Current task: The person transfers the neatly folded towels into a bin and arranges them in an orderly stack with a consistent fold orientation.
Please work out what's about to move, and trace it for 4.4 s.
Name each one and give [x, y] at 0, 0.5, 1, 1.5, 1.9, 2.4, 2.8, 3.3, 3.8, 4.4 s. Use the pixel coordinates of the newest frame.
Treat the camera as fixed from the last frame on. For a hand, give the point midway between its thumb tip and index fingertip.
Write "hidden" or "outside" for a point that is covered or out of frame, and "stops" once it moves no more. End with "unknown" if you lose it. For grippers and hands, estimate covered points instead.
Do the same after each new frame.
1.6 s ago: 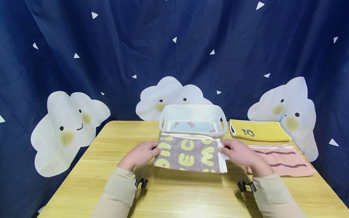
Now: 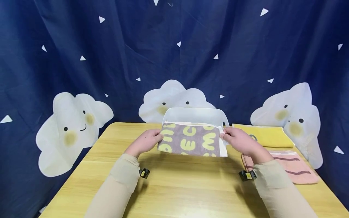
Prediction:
purple towel with yellow letters: [192, 140] [193, 132] [194, 125] [194, 122] [194, 120] [194, 121] [193, 125] [192, 130] stops
left hand: [162, 138] [164, 131] [166, 125] [166, 121] [166, 119] [167, 118] [168, 119] [169, 121] [167, 119] [165, 121]
right hand: [222, 137] [223, 130] [222, 122] [221, 118] [220, 117] [219, 117] [220, 116] [218, 117] stops

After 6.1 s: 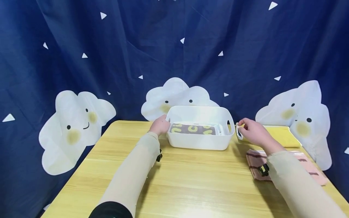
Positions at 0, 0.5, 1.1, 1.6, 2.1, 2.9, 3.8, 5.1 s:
pink towel with wavy stripes: [288, 166] [288, 166] [282, 168] [280, 168] [272, 168] [255, 168] [223, 168] [203, 168]
right hand: [239, 127] [255, 145] [266, 160] [262, 161] [253, 161] [237, 162] [207, 163] [197, 165]

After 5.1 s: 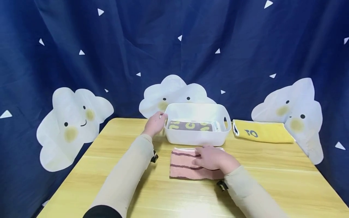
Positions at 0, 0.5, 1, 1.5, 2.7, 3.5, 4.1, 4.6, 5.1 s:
pink towel with wavy stripes: [200, 163] [200, 164] [200, 164] [200, 163] [199, 161] [198, 155] [198, 148] [198, 144] [198, 139]
left hand: [164, 114] [165, 133] [172, 159] [172, 164] [170, 161] [166, 153] [168, 144] [168, 139] [169, 134]
right hand: [194, 161] [218, 155] [225, 159] [224, 161] [221, 158] [220, 150] [223, 146] [222, 141] [223, 136]

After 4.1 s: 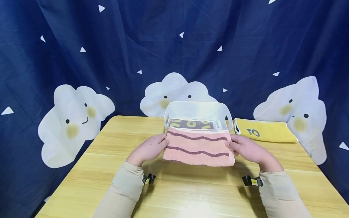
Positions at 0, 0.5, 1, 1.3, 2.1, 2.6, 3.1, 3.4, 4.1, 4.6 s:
pink towel with wavy stripes: [198, 147] [198, 143] [198, 138] [198, 135] [199, 125] [198, 118] [197, 114] [196, 113] [197, 123] [197, 123]
left hand: [168, 142] [168, 137] [169, 133] [169, 130] [170, 121] [170, 116] [171, 110] [171, 110] [171, 113] [168, 112]
right hand: [224, 145] [223, 140] [224, 135] [225, 133] [224, 121] [222, 114] [220, 110] [219, 110] [220, 112] [219, 113]

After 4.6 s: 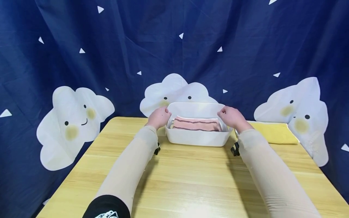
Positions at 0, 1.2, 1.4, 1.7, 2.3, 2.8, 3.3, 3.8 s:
yellow towel with blue letters: [272, 133] [272, 133] [272, 133] [272, 133] [272, 133] [264, 132] [264, 135] [261, 139]
right hand: [219, 114] [230, 111] [237, 114] [245, 120] [255, 130] [254, 133] [254, 136] [254, 140]

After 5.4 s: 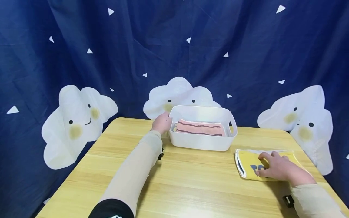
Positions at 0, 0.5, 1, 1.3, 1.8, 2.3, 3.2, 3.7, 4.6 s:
yellow towel with blue letters: [269, 165] [256, 167] [235, 167] [222, 167] [206, 167] stops
left hand: [169, 118] [169, 118] [169, 118] [169, 118] [169, 118] [169, 118] [171, 136] [175, 154] [176, 169]
right hand: [258, 166] [243, 169] [222, 170] [211, 170] [196, 170] [194, 169] [212, 160] [227, 160] [230, 168]

